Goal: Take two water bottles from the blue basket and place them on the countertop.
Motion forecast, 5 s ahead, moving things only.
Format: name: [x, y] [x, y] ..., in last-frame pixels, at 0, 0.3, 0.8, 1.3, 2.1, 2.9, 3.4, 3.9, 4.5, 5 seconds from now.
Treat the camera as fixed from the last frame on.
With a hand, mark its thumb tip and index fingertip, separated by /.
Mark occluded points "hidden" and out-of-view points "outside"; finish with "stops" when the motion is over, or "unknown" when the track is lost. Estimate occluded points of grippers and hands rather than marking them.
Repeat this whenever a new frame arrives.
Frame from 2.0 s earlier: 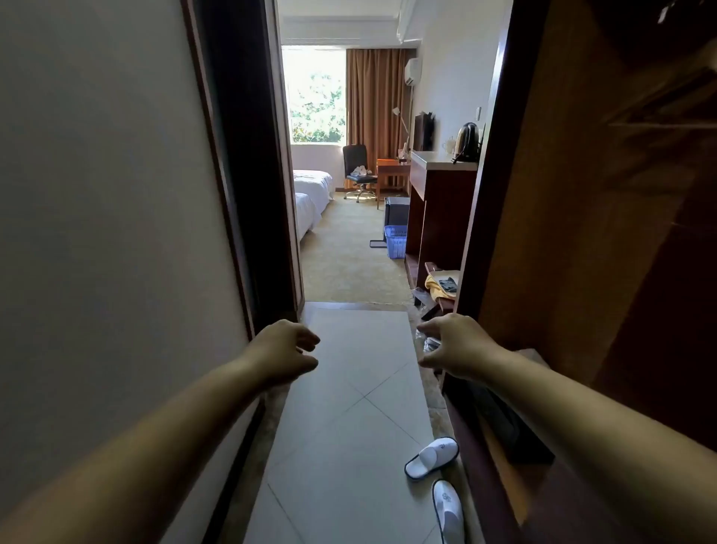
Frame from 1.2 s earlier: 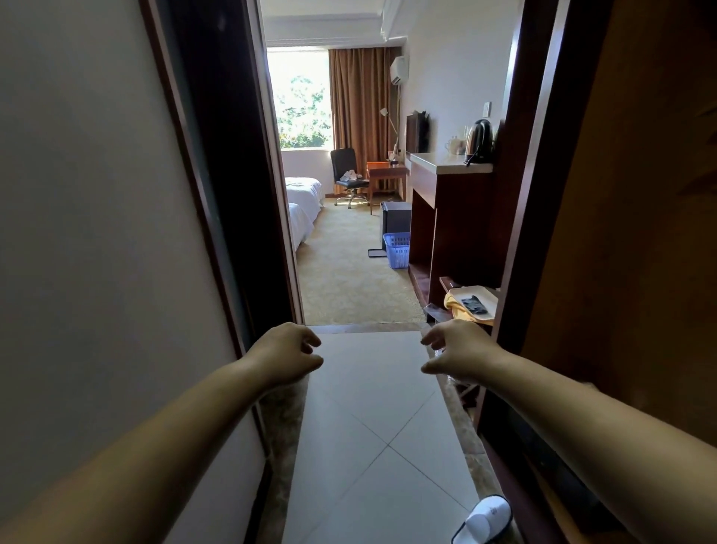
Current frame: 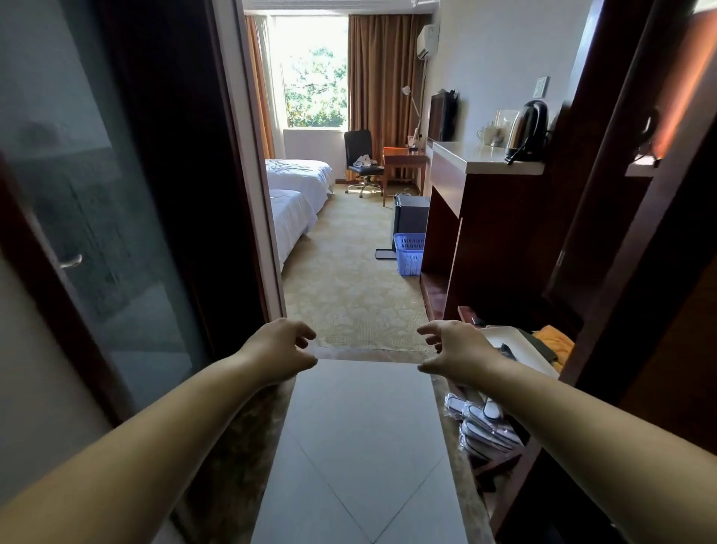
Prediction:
left hand: [317, 358]/[316, 331] [306, 294]/[308, 278] [307, 259]/[308, 248] [334, 233]/[333, 226] [344, 215]/[343, 203] [336, 197]/[332, 179] [350, 187]/[349, 184] [363, 182]/[362, 180] [354, 176]/[353, 174] [355, 174]/[355, 173]
right hand: [415, 368]/[415, 326] [385, 307]/[389, 279] [364, 263]/[371, 246] [378, 237]/[381, 224] [385, 215]/[388, 201] [368, 198]/[371, 190] [377, 189]/[380, 182] [389, 183]/[391, 178] [379, 180]/[381, 176] [382, 179]/[383, 177]

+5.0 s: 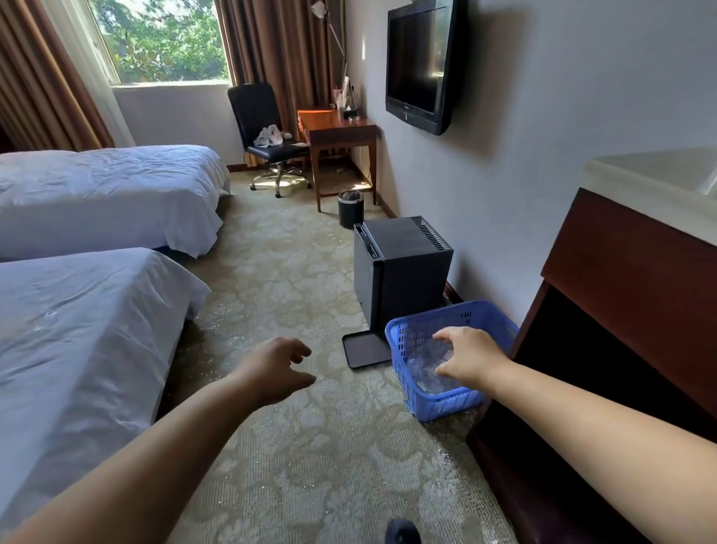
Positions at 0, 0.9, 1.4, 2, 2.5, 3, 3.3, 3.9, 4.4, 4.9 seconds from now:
clear water bottle with white cap: hidden [427, 387] [427, 387] [427, 387] [427, 387] [424, 395] [426, 391] [443, 349] [436, 342] [442, 309]
clear water bottle with white cap: hidden [448, 360] [448, 360] [448, 360] [448, 360] [448, 360] [448, 360] [448, 360] [449, 360] [452, 329]
left hand: [315, 376]/[309, 349] [378, 245]/[376, 237] [398, 217]/[403, 213] [430, 226]/[439, 227] [427, 334]/[435, 337] [421, 394]/[427, 394] [420, 390]/[428, 391] [444, 358]/[444, 358] [441, 340]/[439, 351] [442, 313]/[446, 312]
right hand: [438, 367]/[431, 335] [433, 262]/[437, 249] [443, 243]/[453, 237] [446, 254]/[462, 255] [435, 356]/[444, 356] [424, 397]/[429, 397] [426, 393]/[432, 388] [447, 361]/[464, 355] [445, 363]/[448, 367] [462, 321]/[461, 327]

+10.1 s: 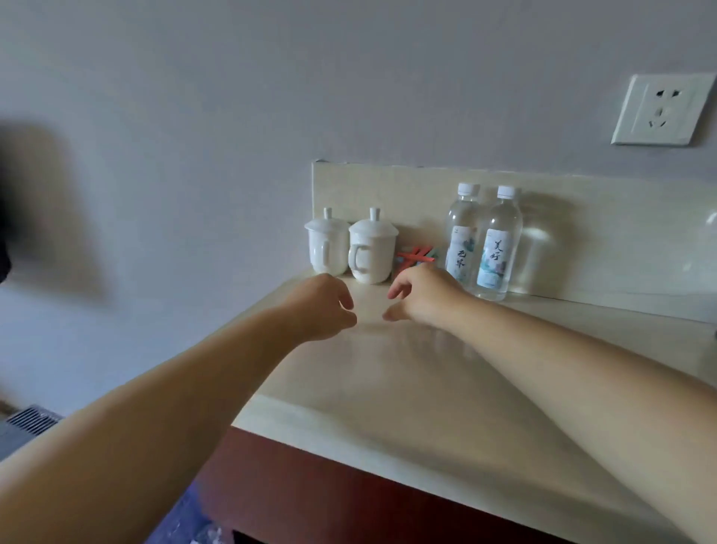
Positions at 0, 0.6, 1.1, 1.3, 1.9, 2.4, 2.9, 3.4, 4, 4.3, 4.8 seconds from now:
clear water bottle with white cap: hidden outside outside outside outside outside outside outside [87, 411] [28, 328] [128, 320]
clear water bottle with white cap: hidden outside outside outside outside outside outside outside [106, 417] [32, 328] [173, 345]
left hand: [353, 314]/[352, 305] outside/[1, 431] outside/[8, 505] outside/[16, 508] outside outside outside outside [62, 400]/[120, 405] outside/[66, 315] [45, 303]/[143, 299]
right hand: [378, 319]/[384, 299] [16, 434]/[47, 397] [68, 524]/[91, 497] [81, 517]/[104, 486] outside outside outside outside [76, 459]/[128, 421] outside/[65, 329] [111, 426]/[192, 359]

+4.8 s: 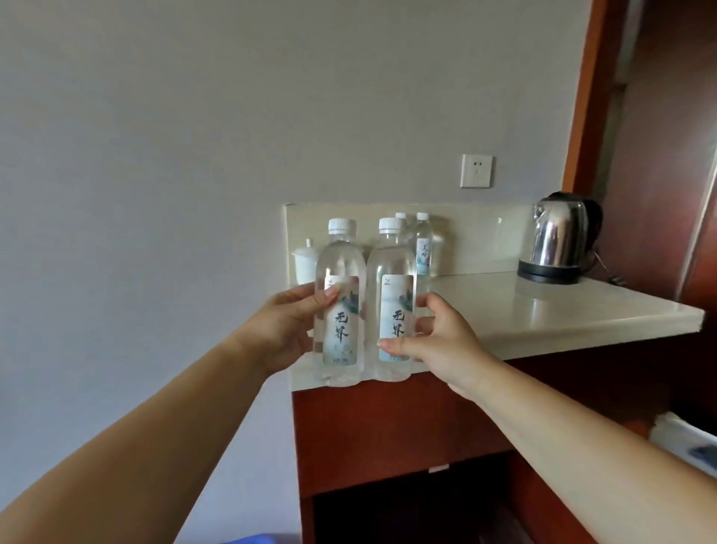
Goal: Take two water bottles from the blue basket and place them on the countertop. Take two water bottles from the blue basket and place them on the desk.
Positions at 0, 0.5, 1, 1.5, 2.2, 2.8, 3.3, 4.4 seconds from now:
clear water bottle with white cap: [341, 304] [458, 263] [461, 250] [457, 251] [449, 244] [456, 242] [453, 243] [484, 245]
clear water bottle with white cap: [392, 301] [489, 267] [484, 257] [475, 255] [460, 253] [464, 254] [458, 254] [347, 288]
left hand: [334, 292]/[354, 288] [459, 263]/[462, 258] [463, 252]/[461, 245] [461, 274]/[435, 266] [441, 274]/[432, 276] [441, 278]/[440, 278] [444, 280]/[435, 271] [381, 325]/[368, 302]
right hand: [378, 348]/[400, 306] [479, 298]/[492, 269] [476, 281]/[487, 260] [470, 276]/[476, 258] [458, 272]/[460, 254] [465, 272]/[457, 258] [461, 273]/[452, 260] [358, 303]/[346, 299]

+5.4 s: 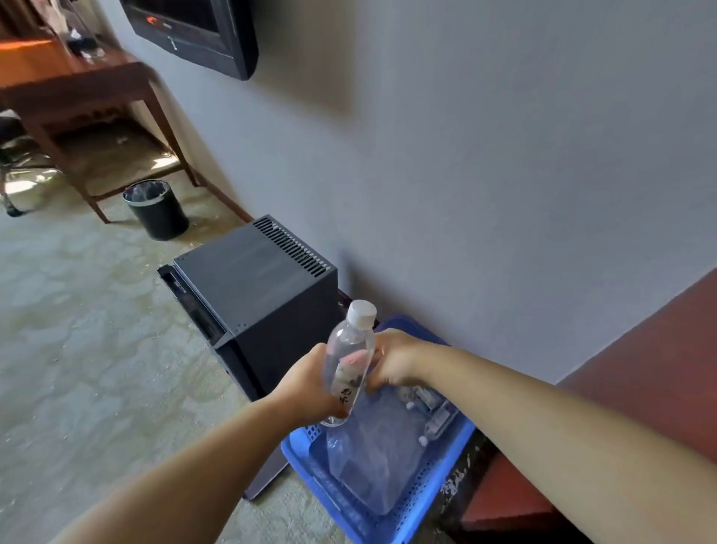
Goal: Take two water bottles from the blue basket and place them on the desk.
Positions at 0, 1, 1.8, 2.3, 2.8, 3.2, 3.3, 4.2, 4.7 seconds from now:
clear water bottle with white cap: [347, 365] [359, 408] [295, 306] outside outside outside outside outside outside
clear water bottle with white cap: [438, 423] [444, 421] [327, 307] outside outside outside outside outside outside
left hand: [358, 390]/[343, 376] [356, 426]/[361, 409] [280, 341]/[308, 314] outside/[1, 288] unknown
right hand: [364, 389]/[360, 377] [429, 435]/[427, 426] [329, 264]/[320, 270] outside outside outside outside outside outside

